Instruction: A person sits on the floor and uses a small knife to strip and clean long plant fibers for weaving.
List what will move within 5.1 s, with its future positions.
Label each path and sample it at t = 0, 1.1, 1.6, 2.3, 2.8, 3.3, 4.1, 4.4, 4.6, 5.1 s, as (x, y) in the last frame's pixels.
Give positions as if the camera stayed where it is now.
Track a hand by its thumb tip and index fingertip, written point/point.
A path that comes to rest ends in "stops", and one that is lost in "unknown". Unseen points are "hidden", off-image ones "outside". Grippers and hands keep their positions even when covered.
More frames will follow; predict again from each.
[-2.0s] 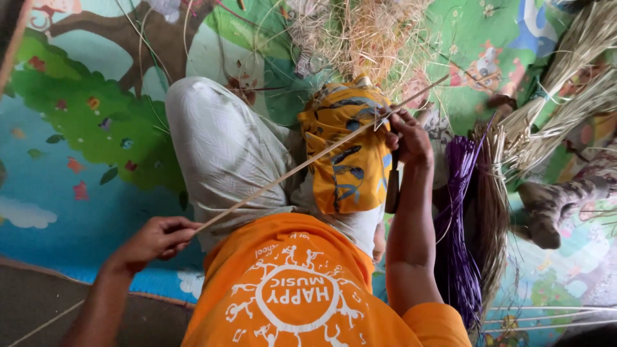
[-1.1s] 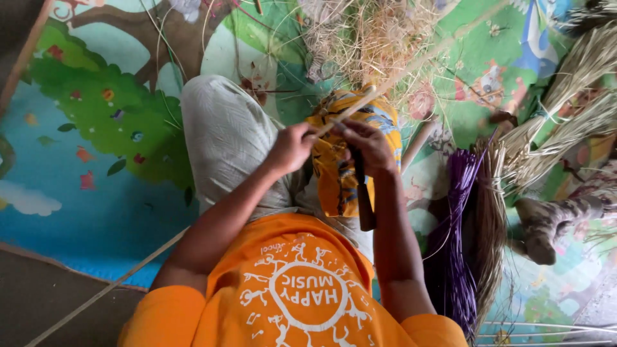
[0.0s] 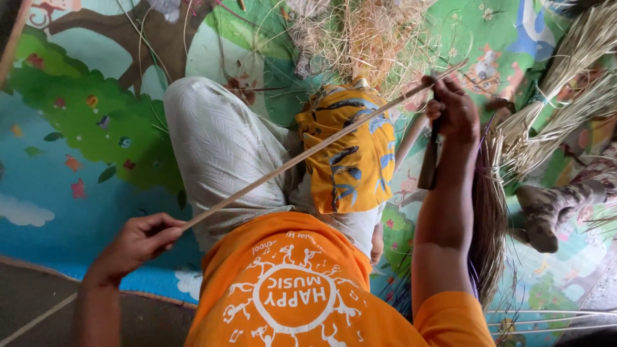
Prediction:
small knife with dark handle: (433, 135) (353, 155) (458, 94) (411, 137) (361, 166) (366, 165) (366, 166) (369, 161) (370, 164) (369, 167)
long pale plant fiber strip: (280, 171) (303, 132) (321, 131) (346, 128) (375, 103) (357, 116) (314, 152) (360, 115) (379, 100) (355, 116)
left hand: (176, 235)/(185, 232) (316, 129)/(312, 135) (204, 192)/(206, 192) (277, 169)/(279, 177) (334, 133)/(335, 127) (310, 150)/(310, 149) (210, 245)/(215, 235) (326, 161)/(319, 161) (343, 132)/(342, 131) (323, 147)/(324, 148)
right hand: (442, 82)/(434, 73) (354, 100)/(355, 102) (500, 41)/(494, 39) (422, 85)/(423, 75) (353, 124)/(354, 118) (355, 118)/(357, 115) (358, 120)/(356, 119) (359, 117)/(360, 113) (359, 119)/(361, 114) (355, 124)/(355, 116)

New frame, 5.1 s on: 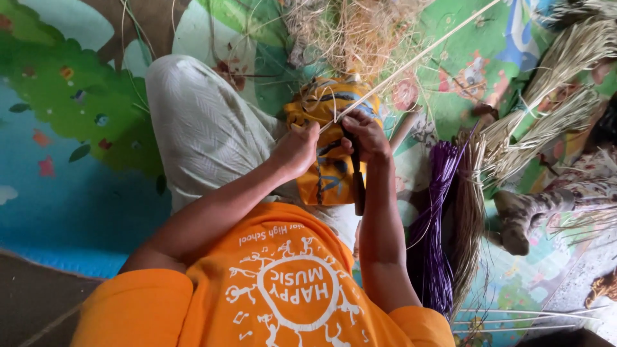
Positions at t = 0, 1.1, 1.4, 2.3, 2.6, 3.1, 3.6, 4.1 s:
small knife with dark handle: (356, 164) (365, 159) (367, 159) (369, 158) (368, 159) (367, 159) (369, 160) (426, 141)
long pale plant fiber strip: (347, 111) (331, 132) (308, 149) (339, 130) (299, 158) (280, 173) (312, 146) (251, 170)
left hand: (312, 140)/(312, 141) (301, 157)/(303, 157) (237, 198)/(243, 196) (324, 144)/(328, 138) (272, 178)/(278, 178) (263, 192)/(264, 189) (318, 142)/(318, 147) (200, 193)/(203, 199)
right hand: (345, 119)/(346, 111) (364, 111)/(364, 110) (367, 113)/(368, 110) (366, 112)/(367, 111) (360, 119)/(367, 112) (363, 112)/(365, 110) (368, 112)/(369, 111) (443, 90)/(444, 89)

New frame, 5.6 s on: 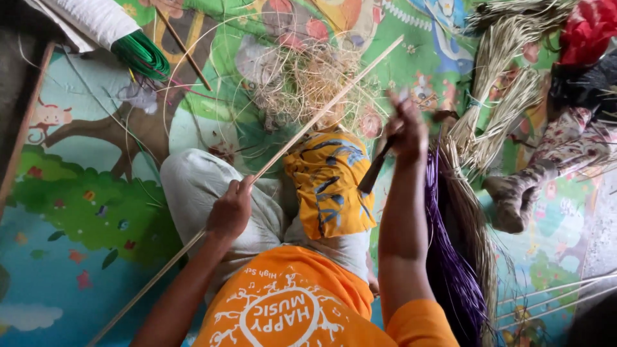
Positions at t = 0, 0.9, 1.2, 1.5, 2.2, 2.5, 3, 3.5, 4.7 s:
small knife with dark handle: (383, 152) (337, 201) (336, 202) (336, 203) (337, 202) (336, 201) (336, 201) (430, 87) (350, 173)
long pale plant fiber strip: (251, 181) (239, 177) (237, 177) (236, 178) (236, 177) (236, 177) (239, 175) (234, 182) (276, 205)
left hand: (248, 190)/(251, 178) (235, 190)/(235, 177) (233, 189)/(233, 177) (232, 189)/(232, 177) (232, 187)/(232, 176) (231, 188)/(232, 177) (238, 190)/(233, 177) (230, 188)/(231, 176) (244, 241)/(250, 235)
right hand: (404, 96)/(407, 94) (332, 161)/(327, 154) (331, 160)/(326, 153) (332, 161)/(325, 154) (332, 160)/(325, 153) (332, 160)/(324, 154) (331, 160)/(323, 154) (471, 29)/outside (348, 130)/(347, 120)

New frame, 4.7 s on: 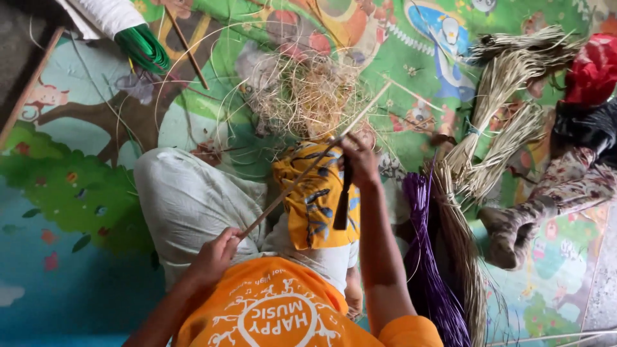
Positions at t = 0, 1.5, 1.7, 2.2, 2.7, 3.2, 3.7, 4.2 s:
small knife with dark handle: (346, 183) (363, 169) (414, 142) (413, 148) (363, 172) (342, 204) (361, 189) (333, 213)
long pale plant fiber strip: (270, 209) (262, 215) (289, 203) (293, 201) (276, 202) (279, 205) (308, 184) (342, 153)
left hand: (235, 243)/(242, 238) (237, 230)/(236, 243) (201, 264)/(198, 277) (200, 271)/(206, 270) (236, 238)/(238, 244) (267, 219)/(269, 222) (264, 221)/(266, 222) (292, 206)/(293, 208)
right hand: (346, 141)/(347, 132) (361, 126)/(369, 115) (434, 100)/(433, 98) (434, 102)/(433, 90) (369, 128)/(367, 125) (332, 161)/(331, 151) (361, 144)/(358, 134) (322, 175)/(322, 171)

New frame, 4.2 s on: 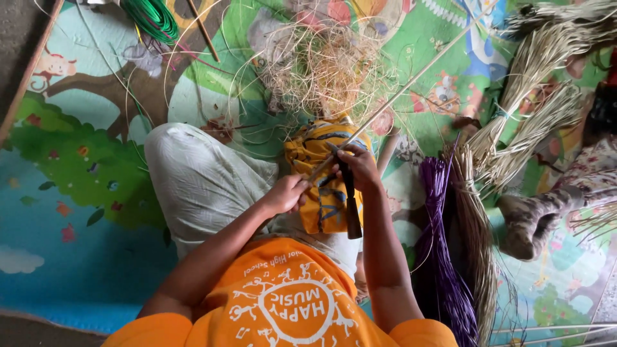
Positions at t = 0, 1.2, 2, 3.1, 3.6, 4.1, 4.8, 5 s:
small knife with dark handle: (349, 191) (353, 181) (355, 189) (354, 192) (357, 189) (357, 190) stops
long pale plant fiber strip: (362, 128) (383, 108) (388, 94) (386, 86) (387, 96) (367, 118) (370, 117) (382, 107)
left hand: (306, 183)/(308, 184) (300, 186)/(301, 185) (313, 169)/(312, 169) (305, 165)/(303, 166) (321, 170)/(315, 175) (272, 163)/(271, 165) (275, 163)/(274, 164) (284, 167)/(284, 173)
right hand: (339, 152)/(339, 147) (352, 138)/(351, 134) (353, 150)/(355, 153) (355, 151)/(355, 152) (357, 151)/(354, 152) (361, 150)/(359, 151) (363, 151)/(361, 151) (366, 149)/(363, 149)

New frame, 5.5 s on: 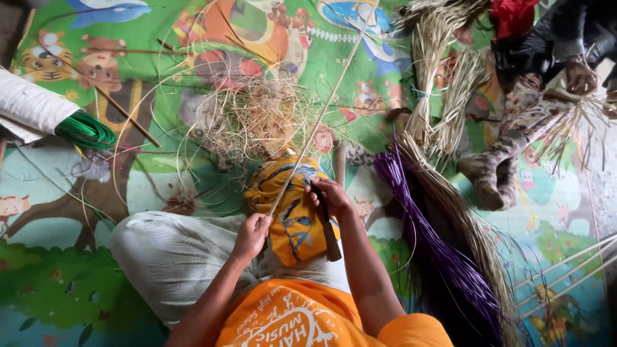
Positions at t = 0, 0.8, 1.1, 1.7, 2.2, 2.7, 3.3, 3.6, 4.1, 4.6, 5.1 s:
small knife with dark handle: (324, 214) (326, 217) (325, 221) (325, 213) (324, 217) (325, 229) (329, 228) (330, 225) stops
long pale plant fiber strip: (313, 135) (314, 129) (314, 137) (311, 159) (319, 142) (324, 148) (323, 155) (316, 171) (299, 195) (301, 194) (316, 161)
left hand: (268, 216)/(271, 223) (269, 215)/(271, 220) (277, 205)/(282, 214) (278, 210)/(287, 219) (273, 216)/(275, 220) (293, 201)/(295, 205) (296, 204)/(297, 209) (288, 220)/(289, 225) (251, 281)/(254, 289) (263, 265)/(261, 264) (294, 205)/(297, 210)
right hand: (311, 180)/(312, 180) (314, 181)/(314, 181) (316, 183)/(315, 181) (310, 175)/(309, 168) (306, 179)/(305, 171) (304, 195)/(302, 190) (306, 195)/(305, 191) (306, 194)/(307, 189) (307, 192)/(307, 187) stops

